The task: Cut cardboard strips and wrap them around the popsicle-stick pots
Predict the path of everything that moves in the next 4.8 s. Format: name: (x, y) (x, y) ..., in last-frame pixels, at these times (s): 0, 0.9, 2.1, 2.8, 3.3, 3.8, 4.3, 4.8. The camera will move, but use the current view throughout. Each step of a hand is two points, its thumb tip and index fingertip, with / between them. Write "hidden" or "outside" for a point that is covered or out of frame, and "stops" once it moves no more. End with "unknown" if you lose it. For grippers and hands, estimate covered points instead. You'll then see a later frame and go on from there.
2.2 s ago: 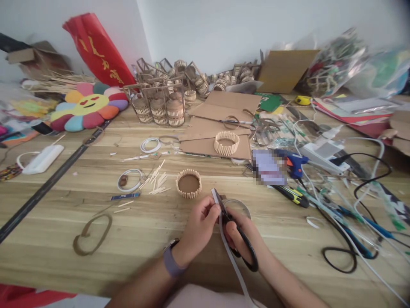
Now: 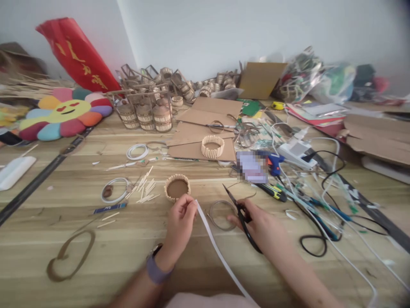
black scissors: (243, 216) (261, 222) stops
long cardboard strip: (218, 252) (223, 258) (229, 258) (228, 235) (251, 224) (263, 247) (211, 216) (209, 219)
left hand: (196, 201)/(194, 213) (203, 206)/(199, 217) (205, 206)/(201, 218) (196, 220)/(192, 225) (208, 215)/(203, 223) (207, 210)/(202, 220) (206, 212)/(204, 221) (207, 219)/(205, 224)
right hand: (230, 211)/(237, 208) (272, 201)/(266, 202) (314, 186)/(324, 187) (229, 241)/(237, 254) (273, 208)/(277, 205) (207, 216)/(205, 224) (207, 214)/(213, 226) (205, 216)/(214, 229)

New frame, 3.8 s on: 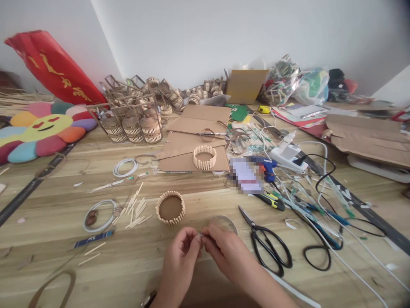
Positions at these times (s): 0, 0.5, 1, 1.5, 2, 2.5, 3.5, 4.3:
long cardboard strip: (266, 270) (208, 239) (206, 243) (207, 245) (274, 283) (280, 288) (271, 284) (271, 287)
left hand: (204, 233)/(199, 243) (202, 235)/(201, 245) (204, 244)/(202, 248) (205, 248)/(204, 251) (205, 249)/(204, 252) (204, 250)/(203, 252) (203, 248)/(202, 253) (205, 250)/(206, 255)
right hand: (204, 238)/(202, 247) (203, 238)/(211, 251) (202, 240)/(212, 254) (206, 244)/(214, 257) (210, 243)/(216, 257) (208, 244)/(214, 258) (206, 244)/(208, 242) (208, 242)/(212, 239)

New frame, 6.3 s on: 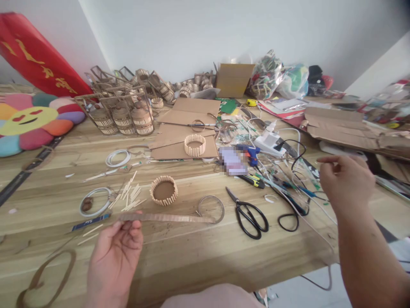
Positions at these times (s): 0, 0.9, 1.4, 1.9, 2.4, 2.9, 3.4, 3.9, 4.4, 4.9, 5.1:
long cardboard strip: (168, 218) (165, 210) (193, 218) (192, 205) (227, 210) (204, 231) (208, 234) (206, 233) (204, 232) (211, 236) (212, 235)
round popsicle-stick pot: (164, 190) (164, 190) (162, 191) (169, 200) (183, 199) (184, 200) (186, 201) (187, 202) (187, 203) stops
left hand: (124, 227)/(121, 218) (131, 226)/(128, 222) (117, 221)/(114, 216) (142, 209)/(140, 201) (177, 203)/(164, 190) (173, 211)/(167, 189) (175, 212)/(168, 191) (174, 210)/(169, 191) (174, 207)/(168, 191) (170, 204)/(166, 189) (168, 204)/(167, 189)
right hand: (324, 161)/(319, 162) (176, 205)/(178, 212) (174, 212)/(175, 215) (171, 195)/(176, 198) (215, 209)/(219, 214) (212, 242)/(214, 237) (211, 240)/(213, 236) (210, 240)/(212, 236) (211, 240)/(213, 238) (204, 232)/(209, 234) (203, 229)/(209, 230)

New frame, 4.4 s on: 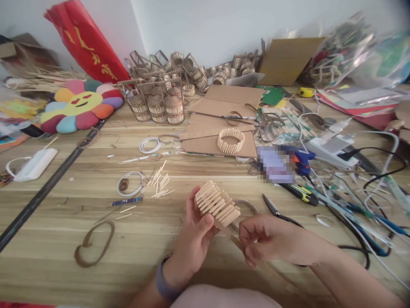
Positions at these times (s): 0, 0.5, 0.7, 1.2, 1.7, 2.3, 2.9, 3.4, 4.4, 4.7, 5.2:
long cardboard strip: (244, 249) (251, 254) (252, 254) (242, 239) (230, 230) (228, 232) (231, 233) (216, 222) (217, 224) (217, 226) (216, 231)
round popsicle-stick pot: (217, 204) (216, 206) (216, 206) (216, 207) (217, 207) (218, 206) (217, 209) (192, 192) (199, 199) (201, 203) (204, 206)
left hand: (211, 212)/(199, 189) (205, 207)/(196, 186) (203, 207)/(197, 186) (200, 207)/(199, 187) (200, 207)/(202, 187) (213, 222)/(203, 188) (226, 238)/(199, 185) (192, 210)/(186, 186) (182, 211)/(191, 193) (182, 214)/(196, 196) (181, 216)/(196, 196)
right hand: (250, 259)/(252, 256) (239, 245)/(246, 249) (238, 241)/(246, 245) (233, 236)/(241, 238) (229, 232)/(236, 235) (226, 230)/(233, 237) (225, 233)/(228, 240) (242, 237)/(240, 231) (236, 223)/(237, 228) (234, 219)/(235, 226) (230, 216)/(228, 222)

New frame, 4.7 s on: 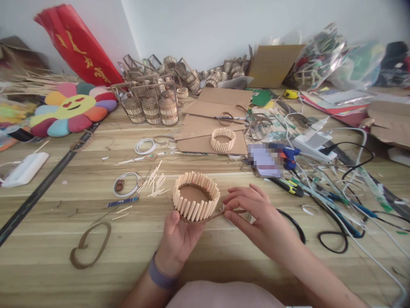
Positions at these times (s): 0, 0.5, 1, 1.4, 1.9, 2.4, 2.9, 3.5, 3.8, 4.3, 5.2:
long cardboard strip: (211, 217) (210, 222) (214, 223) (213, 214) (213, 221) (215, 222) (213, 220) (207, 224) (209, 228) (209, 225) (199, 216)
round popsicle-stick pot: (196, 198) (198, 200) (206, 199) (208, 194) (202, 199) (201, 200) (193, 194) (199, 199) (202, 202) (207, 201) (192, 193)
left hand: (177, 207)/(191, 191) (176, 210)/(191, 192) (183, 199)/(201, 187) (199, 201)/(191, 183) (208, 216)/(185, 185) (210, 221)/(181, 187) (186, 205)/(182, 184) (178, 207)/(189, 187) (181, 207)/(196, 190) (183, 198)/(208, 192) (190, 211)/(189, 183)
right hand: (226, 210)/(227, 216) (222, 208)/(221, 214) (223, 213)/(226, 221) (222, 209)/(227, 218) (217, 221)/(217, 227) (225, 232)/(213, 219) (233, 217)/(234, 215) (231, 211)/(230, 216) (226, 208)/(224, 212) (225, 212)/(228, 218) (213, 240)/(209, 213)

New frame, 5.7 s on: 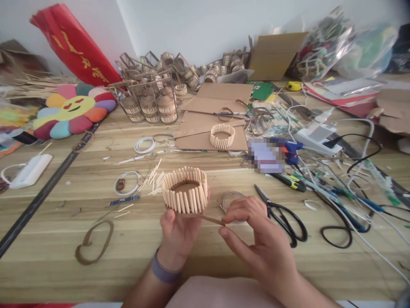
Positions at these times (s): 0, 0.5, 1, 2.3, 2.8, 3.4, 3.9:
long cardboard strip: (202, 216) (200, 226) (197, 235) (204, 234) (205, 241) (216, 229) (231, 263)
round popsicle-stick pot: (185, 191) (189, 199) (192, 203) (203, 204) (204, 209) (215, 202) (231, 223)
left hand: (171, 206)/(179, 179) (169, 216)/(189, 186) (170, 224)/(187, 188) (187, 228)/(200, 193) (180, 229)/(197, 197) (223, 232)/(208, 190) (227, 276)/(208, 204)
right hand: (223, 222)/(225, 225) (224, 212)/(226, 222) (221, 210)/(223, 220) (214, 233)/(223, 178) (227, 219)/(225, 185) (221, 237)/(228, 177) (244, 273)/(232, 182)

